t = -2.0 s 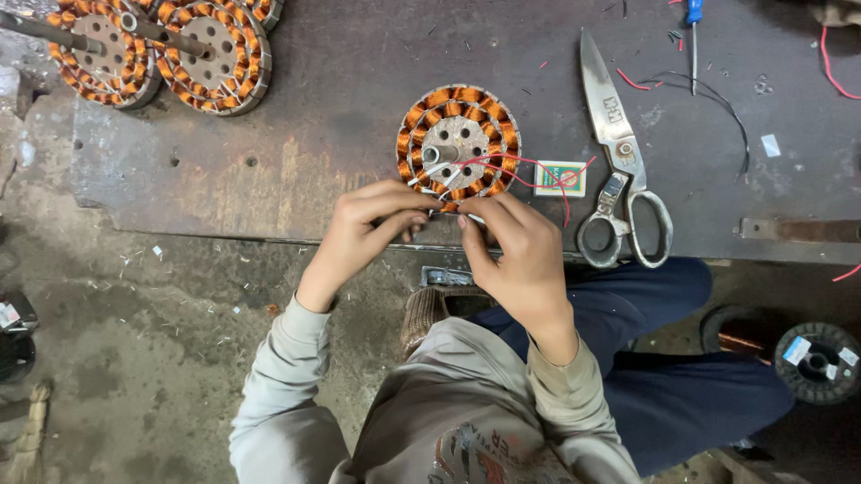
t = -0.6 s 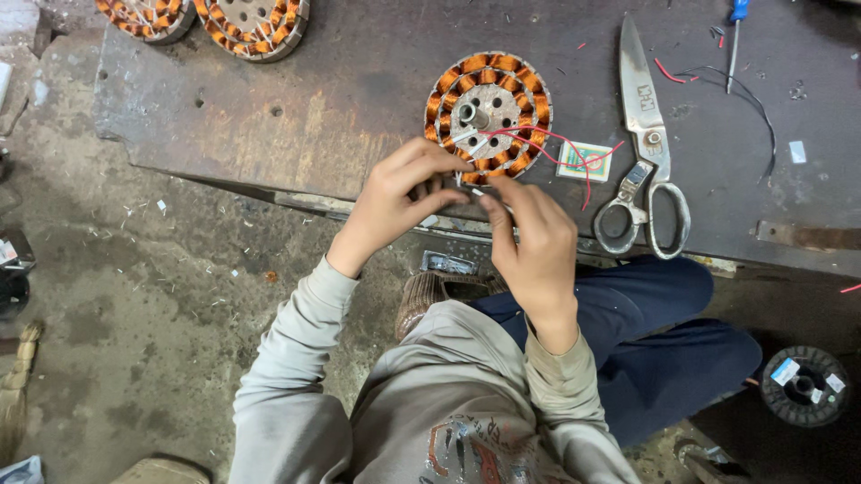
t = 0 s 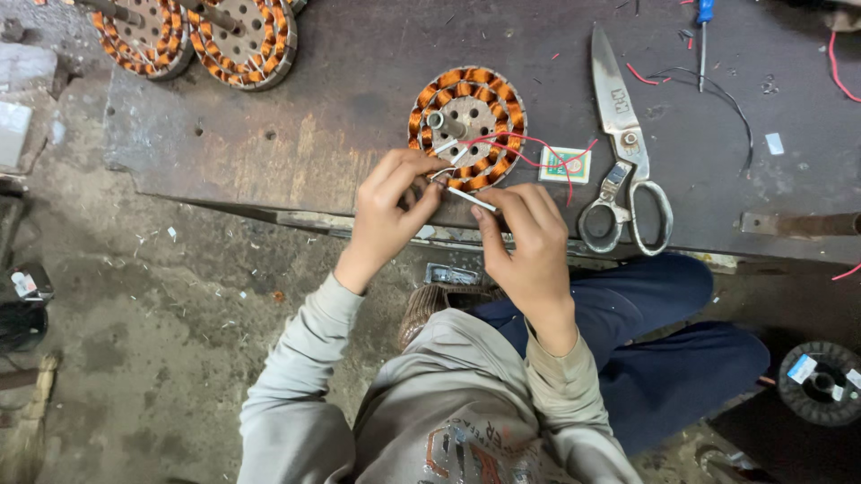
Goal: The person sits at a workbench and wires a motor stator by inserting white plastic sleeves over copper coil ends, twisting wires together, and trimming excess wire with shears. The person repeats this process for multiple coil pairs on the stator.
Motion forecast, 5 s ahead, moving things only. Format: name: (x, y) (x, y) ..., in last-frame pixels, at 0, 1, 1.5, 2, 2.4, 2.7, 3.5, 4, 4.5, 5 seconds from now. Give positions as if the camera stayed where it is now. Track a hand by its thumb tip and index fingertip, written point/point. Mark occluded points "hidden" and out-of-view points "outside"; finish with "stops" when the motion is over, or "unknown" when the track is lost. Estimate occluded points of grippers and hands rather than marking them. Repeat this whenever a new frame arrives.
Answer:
white plastic sleeve: (471, 199) (484, 200) (483, 199) (480, 198) (489, 201) (479, 199) (478, 195) (464, 193) (478, 198) (481, 198)
left hand: (436, 184)/(440, 164) (457, 188)/(458, 166) (455, 189)/(461, 166) (443, 192)/(454, 174) (444, 198)/(447, 185) (448, 194)/(452, 180) (443, 190)/(451, 172) (437, 191)/(455, 169) (449, 197)/(456, 182) (449, 194)/(455, 177)
right hand: (479, 209)/(485, 196) (491, 212)/(494, 201) (492, 214)/(493, 201) (486, 208)/(491, 193) (492, 206)/(497, 197) (488, 203)/(492, 197) (485, 203)/(496, 195) (484, 202)/(497, 200) (497, 206)/(505, 205) (492, 208)/(503, 201)

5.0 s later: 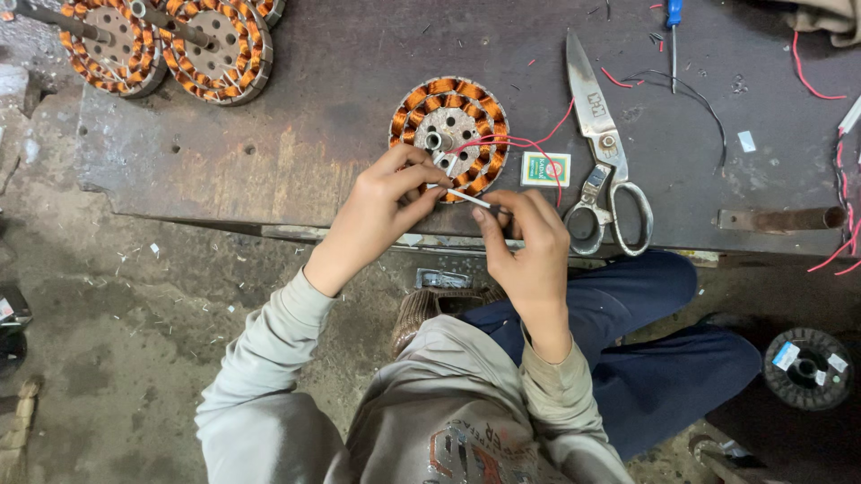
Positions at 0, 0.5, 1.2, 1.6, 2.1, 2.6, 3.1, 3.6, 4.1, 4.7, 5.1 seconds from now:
copper-wound motor stator: (449, 137) (449, 137) (444, 138) (445, 139) (447, 143) (447, 144) (444, 143) (438, 146) (438, 151) (423, 143) (435, 123)
white plastic sleeve: (470, 199) (460, 196) (455, 206) (453, 214) (457, 216) (458, 218) (455, 218) (450, 221) (444, 226) (444, 226) (456, 209)
black lead wire: hidden hidden (473, 212) (480, 231) (523, 266) (500, 271) (475, 268) (471, 273) (460, 262) hidden hidden
left hand: (437, 196)/(443, 178) (434, 195)/(449, 173) (431, 197)/(443, 174) (434, 199)/(445, 175) (433, 204)/(445, 181) (434, 205)/(445, 181) (435, 204)/(445, 176) (429, 207)/(433, 175) (425, 202)/(443, 171) (427, 201)/(430, 186) (452, 175)/(444, 163)
right hand: (481, 209)/(491, 200) (476, 208)/(484, 199) (471, 272)/(460, 249) (464, 272)/(460, 257) (522, 246)/(502, 236) (502, 227)/(495, 212) (479, 222)/(478, 215) (468, 234)/(473, 218) (457, 219)/(462, 201) (448, 228)/(450, 201) (458, 207)/(460, 187)

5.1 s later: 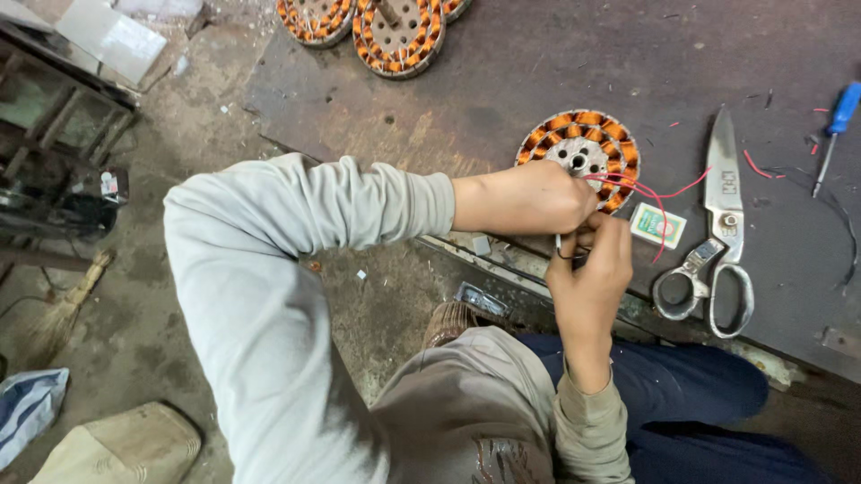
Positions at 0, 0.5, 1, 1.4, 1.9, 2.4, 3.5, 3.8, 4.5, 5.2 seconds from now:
copper-wound motor stator: (577, 164) (571, 165) (561, 164) (568, 175) (566, 171) (566, 173) (571, 182) stops
white plastic sleeve: (558, 242) (552, 228) (528, 219) (517, 215) (503, 211) hidden (545, 194) (545, 187) (540, 184) (548, 190)
black lead wire: hidden hidden hidden hidden (554, 198) (560, 198) (576, 197) (577, 197) (583, 204) (576, 205)
red lead wires: (642, 188) (642, 188) (612, 189) (589, 189) (561, 190) (563, 204) (569, 221) stops
left hand: (568, 212)/(565, 200) (549, 197)/(560, 178) (537, 198)/(561, 165) (511, 221)/(530, 202) (497, 199)/(503, 192) (496, 197)/(509, 198) (513, 207)/(513, 189) (514, 198)/(514, 188) (505, 192)/(503, 188) (510, 200)/(529, 191)
right hand: (569, 238)/(581, 221) (564, 252)/(566, 221) (550, 206)/(559, 189) (562, 210)/(566, 201) (584, 197)/(584, 198) (601, 197)/(598, 207) (623, 217)/(616, 218) (621, 214)/(613, 217) stops

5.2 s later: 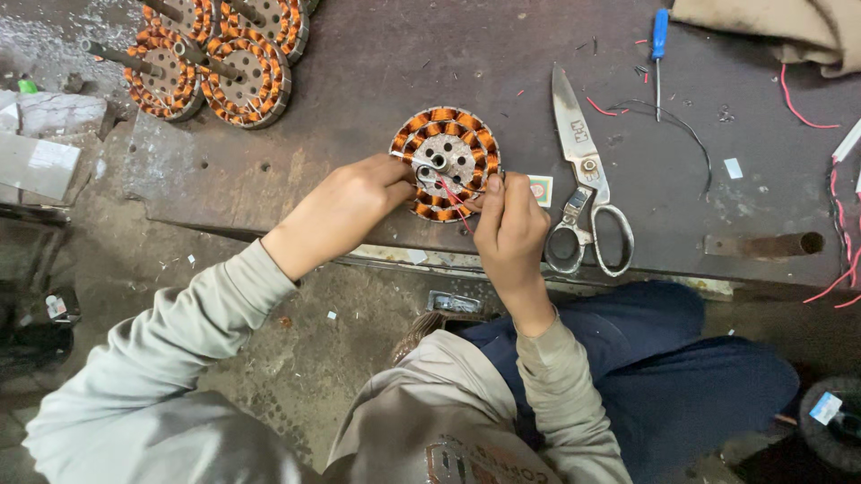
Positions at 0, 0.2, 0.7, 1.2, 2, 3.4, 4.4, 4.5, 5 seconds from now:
green and white matchbox: (540, 191) (540, 191) (540, 191) (505, 198) (495, 193) (496, 194) hidden hidden hidden
left hand: (393, 203)/(408, 188) (402, 208)/(406, 193) (412, 207)/(406, 198) (423, 197)/(416, 193) (418, 189)/(411, 181) (397, 207)/(399, 191) (427, 193)/(422, 177) stops
right hand: (494, 180)/(492, 187) (493, 181)/(491, 187) (493, 181)/(491, 191) (490, 174)/(498, 147) (463, 189)/(495, 146) stops

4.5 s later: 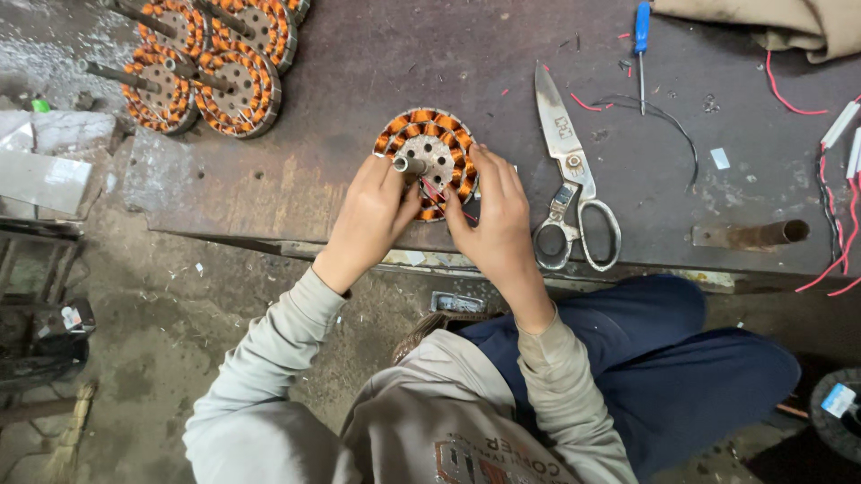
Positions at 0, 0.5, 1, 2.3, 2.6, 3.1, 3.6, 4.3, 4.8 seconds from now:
copper-wound motor stator: (426, 163) (428, 161) (426, 161) (432, 162) (432, 166) (439, 169) (449, 159) (446, 166) (442, 140)
white plastic sleeve: hidden hidden hidden hidden (409, 186) (411, 188) (420, 187) (433, 150) (433, 150)
black lead wire: hidden (434, 194) hidden (425, 186) (425, 190) (425, 201) (382, 187) (427, 119) (406, 130)
red lead wires: (433, 192) (435, 200) (433, 192) (425, 189) (423, 193) (424, 202) (381, 186) (427, 103) (413, 115)
green and white matchbox: hidden hidden hidden (478, 183) (474, 189) (527, 209) stops
left hand: (413, 190)/(406, 177) (413, 187)/(408, 182) (417, 185)/(401, 181) (410, 191)/(399, 183) (408, 194)/(392, 167) (401, 194)/(393, 168) (398, 190)/(397, 166) (404, 154)/(411, 136) (463, 54)/(477, 42)
right hand: (452, 193)/(472, 149) (451, 188)/(473, 145) (452, 192)/(473, 147) (446, 191)/(469, 147) (444, 189)/(462, 147) (436, 238)/(442, 207) (435, 211)/(417, 192) (425, 69)/(422, 56) (554, 294)/(594, 261)

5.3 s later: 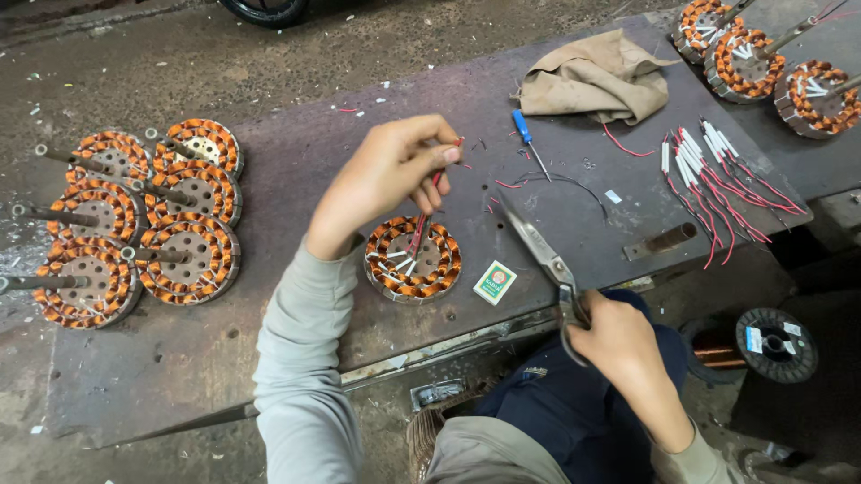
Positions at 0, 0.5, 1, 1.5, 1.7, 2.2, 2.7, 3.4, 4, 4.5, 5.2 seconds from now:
large metal shears: (557, 266) (558, 254) (493, 158) (474, 157) (474, 156) (481, 165) (518, 166) (493, 175) (494, 182) (500, 181) (504, 194)
black lead wire: (426, 222) (411, 219) (406, 203) (392, 197) (392, 198) (389, 204) (396, 211) (397, 224) (399, 227) (396, 228) (392, 225)
red lead wires: (428, 208) (412, 211) (408, 189) (392, 186) (393, 188) (387, 199) (397, 205) (398, 220) stops
left hand: (451, 159)/(455, 161) (433, 161)/(437, 163) (414, 149)/(423, 140) (402, 153)/(407, 141) (402, 154)/(409, 143) (408, 153)/(414, 147) (412, 157)/(422, 154) (416, 172)/(425, 165) (418, 173)/(426, 163) (424, 172)/(431, 169) (425, 169)/(434, 166)
right hand: (562, 320)/(587, 313) (559, 312)/(575, 290) (506, 228)/(539, 190) (472, 222)/(511, 183) (480, 213)/(513, 180) (499, 209)/(530, 196) (513, 226)/(553, 198) (531, 210)/(535, 185) (535, 220)/(538, 197) (528, 219)/(535, 202) (515, 241)/(537, 211)

